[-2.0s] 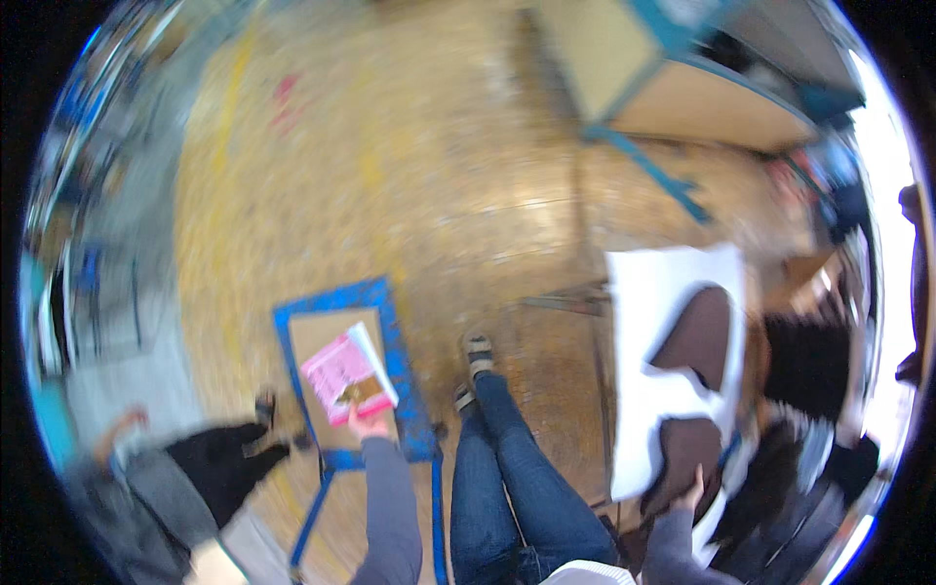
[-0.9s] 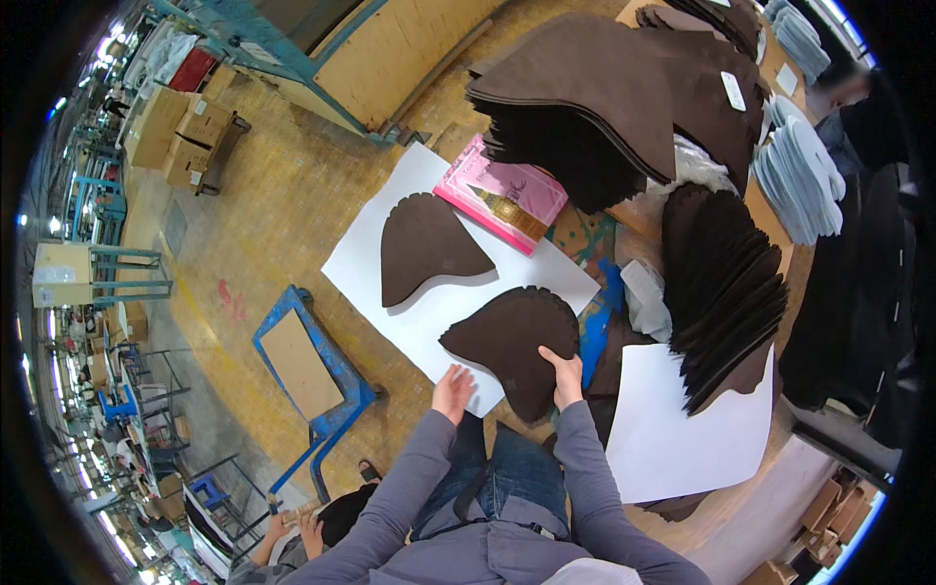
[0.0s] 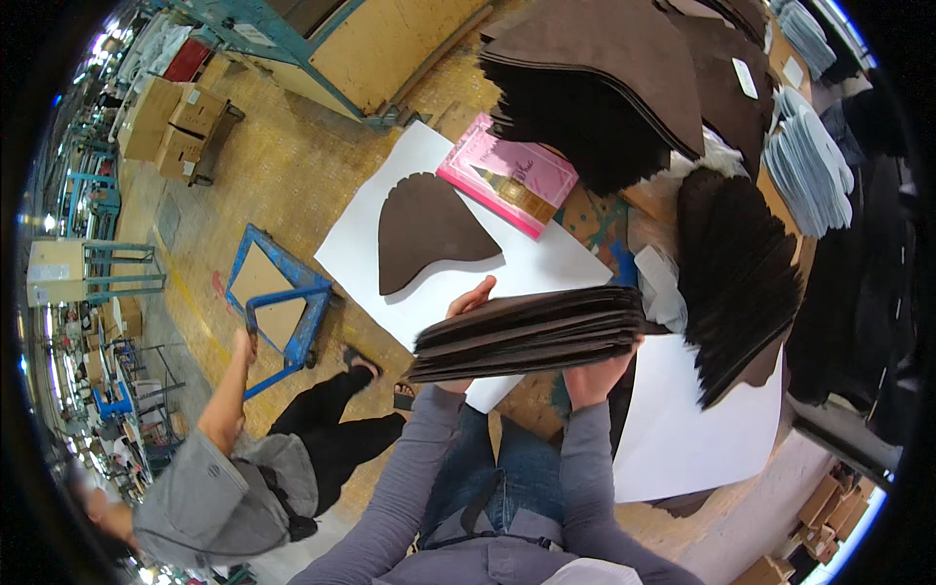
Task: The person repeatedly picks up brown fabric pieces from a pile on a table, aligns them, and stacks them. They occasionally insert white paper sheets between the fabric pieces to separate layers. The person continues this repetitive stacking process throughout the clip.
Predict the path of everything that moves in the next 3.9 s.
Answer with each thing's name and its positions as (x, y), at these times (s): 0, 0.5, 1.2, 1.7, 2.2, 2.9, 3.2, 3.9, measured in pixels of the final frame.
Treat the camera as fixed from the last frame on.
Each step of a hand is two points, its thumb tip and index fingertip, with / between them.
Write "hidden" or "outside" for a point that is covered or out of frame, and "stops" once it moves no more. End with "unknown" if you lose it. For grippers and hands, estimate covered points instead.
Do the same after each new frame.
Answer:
stack of brown fabric pieces: (526, 333) (505, 301) (505, 316) (508, 330) (497, 268) (441, 235) (434, 233) (419, 255)
left hand: (487, 329)/(480, 284) (441, 296)/(449, 295) (473, 329)/(467, 284) (471, 333)/(463, 303) (450, 309)/(431, 279) (409, 264)/(401, 259) (393, 239)/(394, 252) (383, 270)/(359, 270)
right hand: (640, 320)/(606, 285) (581, 319)/(556, 282) (530, 348)/(545, 314) (546, 337)/(556, 320) (518, 305)/(537, 283) (480, 223)/(508, 224) (459, 220)/(487, 233) (714, 337)/(750, 355)

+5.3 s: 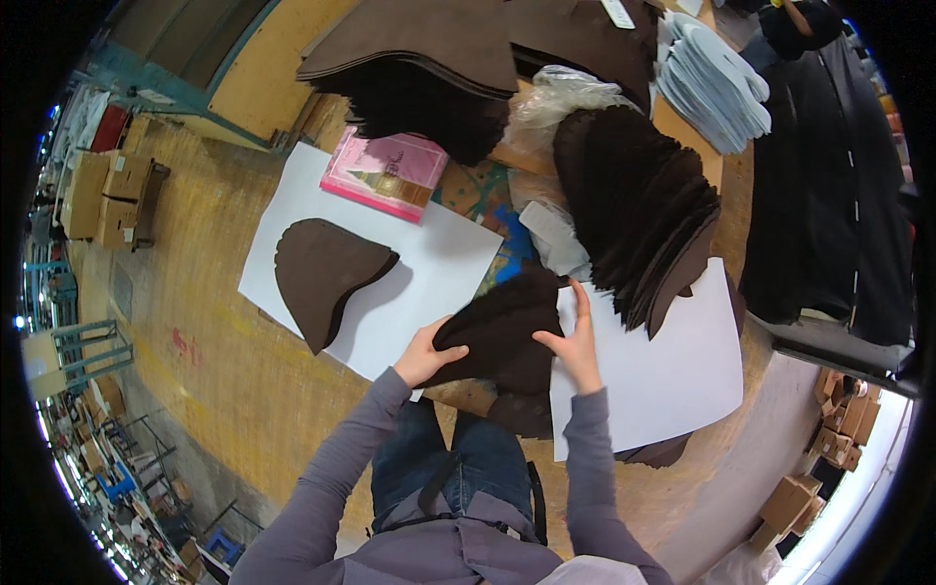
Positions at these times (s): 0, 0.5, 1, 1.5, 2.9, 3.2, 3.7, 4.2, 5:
stack of brown fabric pieces: (500, 333) (427, 329) (419, 322) (427, 353) (441, 331) (447, 322) (443, 317) (425, 301) (311, 270)
left hand: (466, 350)/(469, 322) (398, 349)/(390, 321) (384, 335)/(366, 313) (371, 328)/(381, 298) (414, 350)/(406, 307) (422, 333)/(415, 300) (416, 325)/(406, 311) (397, 332)/(384, 311) (319, 312)/(295, 288)
right hand: (532, 340)/(567, 285) (468, 339)/(474, 308) (455, 336)/(448, 318) (516, 313)/(519, 275) (495, 328)/(491, 321) (487, 321)/(497, 298) (487, 325)/(495, 308) (471, 303)/(479, 278) (379, 260)/(380, 232)

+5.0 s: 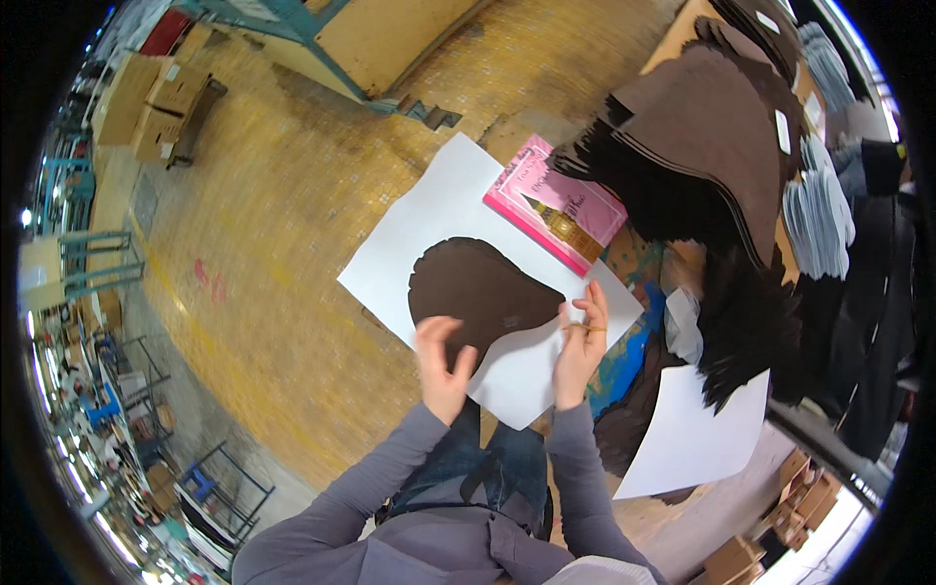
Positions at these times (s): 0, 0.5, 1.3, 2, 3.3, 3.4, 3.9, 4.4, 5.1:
stack of brown fabric pieces: (475, 297) (465, 302) (466, 304) (464, 326) (501, 346) (504, 346) (494, 322) stops
yellow rubber band: hidden (484, 289) (477, 289) (442, 322) (487, 301) (490, 301) (507, 293) (507, 293) (502, 313)
left hand: (477, 345)/(452, 313) (439, 240)/(419, 206) (449, 232)/(438, 231) (444, 243)/(446, 255) (491, 331)/(485, 317) (494, 337)/(494, 326) (545, 362)/(556, 339) (493, 290)/(493, 268) (494, 265)/(498, 259)
right hand: (569, 319)/(578, 292) (562, 308)/(545, 308) (568, 300)/(543, 294) (502, 282)/(485, 300) (480, 294)/(500, 312) (480, 291)/(491, 302) (532, 269)/(515, 272) (559, 265)/(540, 276) (527, 300)/(543, 275)

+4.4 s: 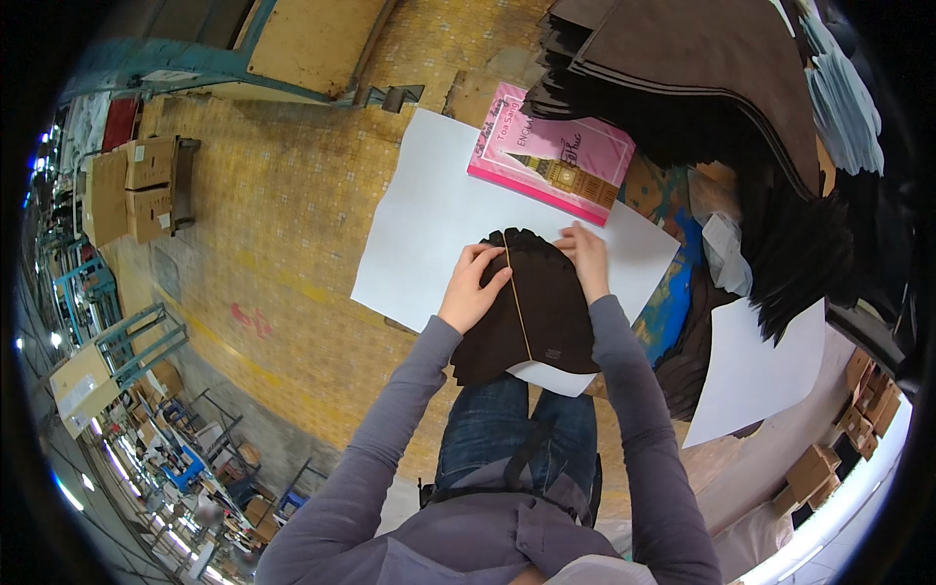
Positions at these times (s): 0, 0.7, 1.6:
left hand: (506, 274)/(501, 249) (502, 245)/(504, 237) (530, 274)/(525, 234)
right hand: (574, 222)/(559, 238) (545, 276)/(557, 242) (563, 276)/(569, 246)

